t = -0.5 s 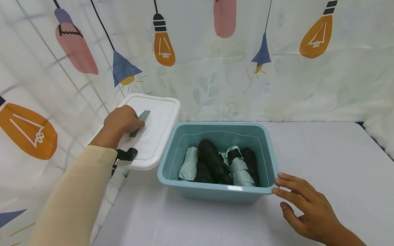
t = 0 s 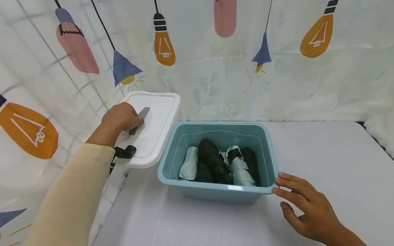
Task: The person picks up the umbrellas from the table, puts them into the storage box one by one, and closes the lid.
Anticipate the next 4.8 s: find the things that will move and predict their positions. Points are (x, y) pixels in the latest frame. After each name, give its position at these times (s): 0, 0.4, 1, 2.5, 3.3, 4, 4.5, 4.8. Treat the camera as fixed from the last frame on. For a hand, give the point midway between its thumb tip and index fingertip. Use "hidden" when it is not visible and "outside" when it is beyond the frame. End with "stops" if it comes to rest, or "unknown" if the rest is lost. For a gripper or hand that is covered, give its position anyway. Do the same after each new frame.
white box lid with gray handle: (139, 123) (142, 126) (148, 128) (157, 131) (162, 133) (167, 134) (173, 135) (176, 134)
left hand: (130, 123) (134, 124) (140, 127) (150, 129) (156, 131) (161, 131) (167, 132) (169, 132)

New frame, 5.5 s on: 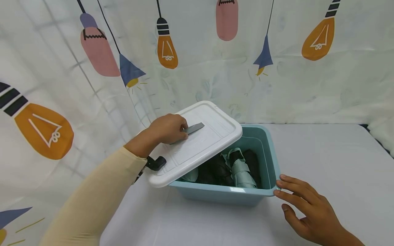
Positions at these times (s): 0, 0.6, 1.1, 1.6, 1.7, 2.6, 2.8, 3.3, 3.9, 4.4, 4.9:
white box lid with gray handle: (185, 136) (192, 137) (195, 139) (198, 140) (198, 140) (206, 145) (207, 146) (206, 145) (211, 148) (216, 150) (221, 151)
left hand: (180, 134) (186, 136) (189, 137) (191, 139) (192, 139) (198, 143) (199, 143) (198, 143) (201, 147) (207, 149) (211, 150)

